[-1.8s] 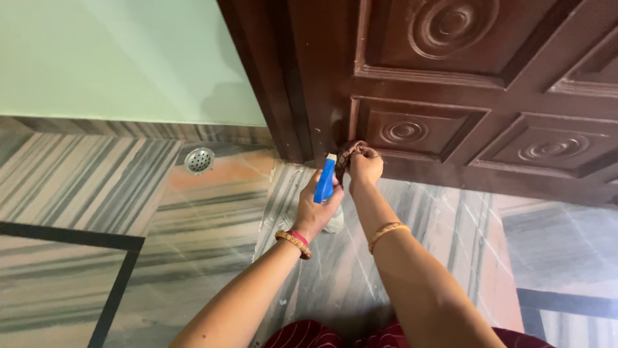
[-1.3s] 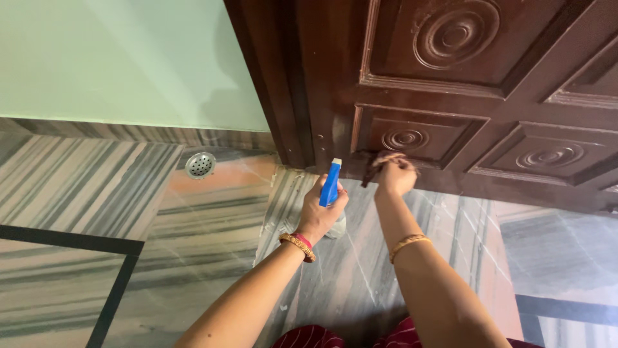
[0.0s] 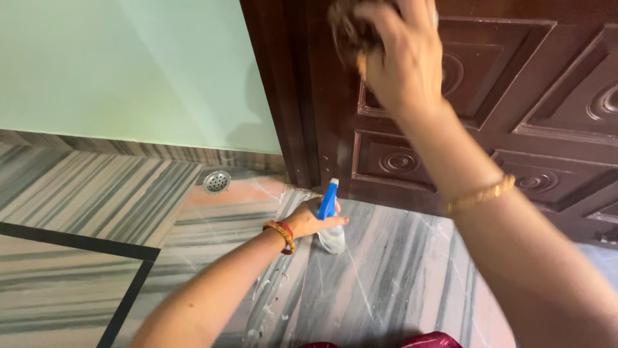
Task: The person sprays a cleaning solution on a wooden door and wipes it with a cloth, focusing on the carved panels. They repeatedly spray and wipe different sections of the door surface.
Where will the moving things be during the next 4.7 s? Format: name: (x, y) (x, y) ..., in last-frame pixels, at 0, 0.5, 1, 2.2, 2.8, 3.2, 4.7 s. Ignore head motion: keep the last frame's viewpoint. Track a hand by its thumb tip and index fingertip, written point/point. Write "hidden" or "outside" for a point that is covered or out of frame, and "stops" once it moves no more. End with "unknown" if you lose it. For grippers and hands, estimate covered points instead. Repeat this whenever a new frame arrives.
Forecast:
clear spray bottle with blue nozzle: (329, 220) (322, 218) (325, 217) (321, 216) (321, 217) (323, 217) (353, 211)
brown patterned cloth: (351, 29) (320, 127) (336, 127) (403, 119) (372, 59) (405, 118) (510, 145)
left hand: (343, 223)/(334, 214) (335, 215)/(327, 213) (337, 215)/(331, 211) (334, 216)/(328, 214) (334, 218)/(328, 216) (335, 218)/(329, 214) (370, 208)/(358, 209)
right hand: (381, 48)/(370, 16) (324, 150)/(316, 141) (348, 149)/(334, 137) (420, 128)/(411, 110) (386, 74)/(371, 60) (413, 127)/(403, 114) (534, 150)/(540, 143)

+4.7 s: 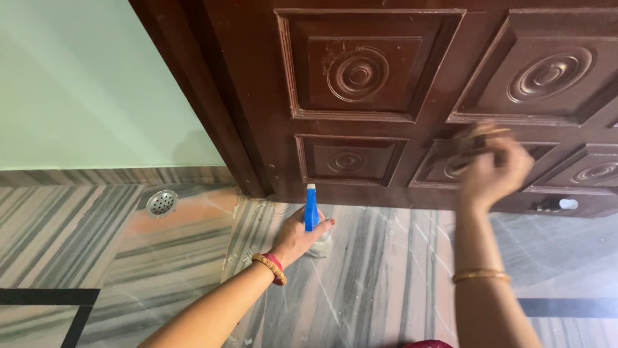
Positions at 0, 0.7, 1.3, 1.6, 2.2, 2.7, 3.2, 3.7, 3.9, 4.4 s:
clear spray bottle with blue nozzle: (314, 227) (314, 224) (315, 227) (311, 226) (308, 231) (306, 230) (289, 229) (255, 233) (256, 230) (264, 224)
brown patterned cloth: (468, 145) (433, 144) (450, 122) (457, 117) (454, 68) (411, 156) (313, 135) (251, 129) (274, 170) (342, 209)
left hand: (331, 224)/(319, 224) (331, 220)/(319, 220) (332, 225)/(319, 225) (329, 226)/(318, 226) (325, 233)/(314, 230) (324, 232)/(313, 229) (305, 220)/(295, 221) (271, 225)/(263, 226) (273, 226)/(262, 226) (280, 219)/(269, 221)
right hand: (492, 149)/(498, 142) (442, 141)/(449, 140) (462, 137)/(469, 125) (454, 126)/(464, 115) (468, 91)/(464, 77) (420, 159)/(422, 148) (329, 146)/(321, 134) (265, 157)/(253, 132) (283, 189)/(268, 173) (355, 216)/(348, 207)

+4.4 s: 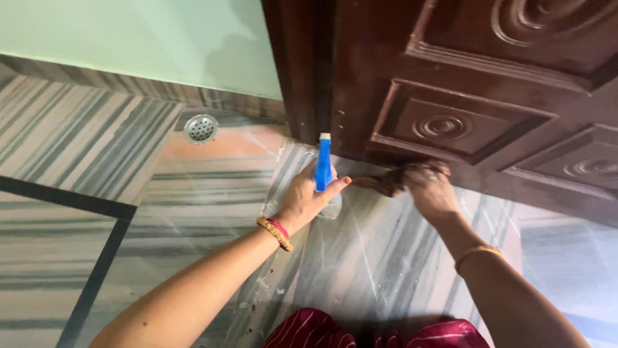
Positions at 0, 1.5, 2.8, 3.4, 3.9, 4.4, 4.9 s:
clear spray bottle with blue nozzle: (325, 184) (465, 196) (463, 193) (459, 195) (399, 187) (395, 194) (397, 215)
brown patterned cloth: (401, 178) (517, 194) (592, 187) (576, 127) outside outside outside
left hand: (347, 182)/(330, 181) (488, 196)/(468, 190) (484, 196)/(466, 190) (478, 179)/(458, 180) (422, 177)/(403, 177) (415, 188)/(398, 186) (427, 212)/(396, 156)
right hand: (415, 188)/(408, 177) (543, 179)/(533, 173) (615, 186)/outside (582, 141)/(592, 123) outside outside outside

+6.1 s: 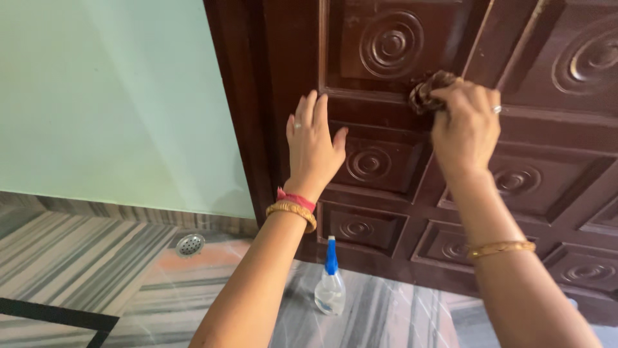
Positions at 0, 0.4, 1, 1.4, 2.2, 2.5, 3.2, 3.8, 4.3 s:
brown patterned cloth: (432, 91) (336, 79) (397, 87) (374, 85) (374, 117) (370, 114) (389, 110) (380, 115) (405, 126)
left hand: (343, 129)/(325, 95) (326, 140)/(319, 100) (334, 135)/(322, 102) (336, 136)/(323, 100) (343, 136)/(327, 98) (379, 123)/(361, 84) (381, 110)/(370, 99) (366, 124)/(372, 107) (392, 151)/(402, 142)
right hand: (450, 108)/(437, 91) (350, 102)/(338, 81) (388, 117)/(387, 95) (393, 121)/(369, 92) (393, 147)/(368, 126) (372, 120)/(379, 98) (402, 98)/(402, 89) (417, 96)/(419, 91) (434, 117)/(437, 93)

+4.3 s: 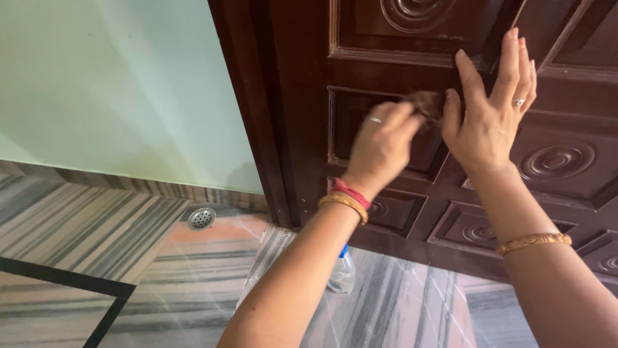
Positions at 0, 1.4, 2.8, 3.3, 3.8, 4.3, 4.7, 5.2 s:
brown patterned cloth: (423, 104) (382, 104) (346, 82) (317, 158) (328, 48) (319, 143) (340, 34) (315, 113)
left hand: (407, 132)/(419, 122) (371, 120)/(379, 111) (333, 97)/(338, 79) (315, 168)/(317, 149) (324, 60)/(309, 37) (316, 151)/(308, 130) (339, 49)/(320, 8) (312, 128)/(297, 103)
right hand: (456, 94)/(461, 67) (454, 108)/(470, 62) (442, 105)/(468, 66) (438, 109)/(469, 64) (436, 103)/(473, 59) (436, 109)/(472, 62) (437, 108)/(471, 58) (429, 105)/(465, 62)

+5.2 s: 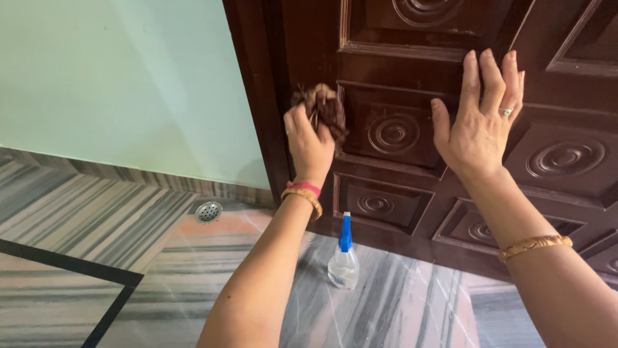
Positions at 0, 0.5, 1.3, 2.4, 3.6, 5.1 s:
brown patterned cloth: (323, 108) (439, 63) (439, 63) (531, 76) outside (593, 65)
left hand: (319, 123)/(305, 98) (434, 126)/(439, 81) (444, 101)/(441, 75) (421, 116)/(420, 56) (425, 122)/(419, 63) (429, 124)/(422, 62)
right hand: (437, 102)/(474, 60) (447, 102)/(467, 71) (437, 106)/(447, 68) (512, 96)/(533, 73) outside (593, 96)/(613, 75)

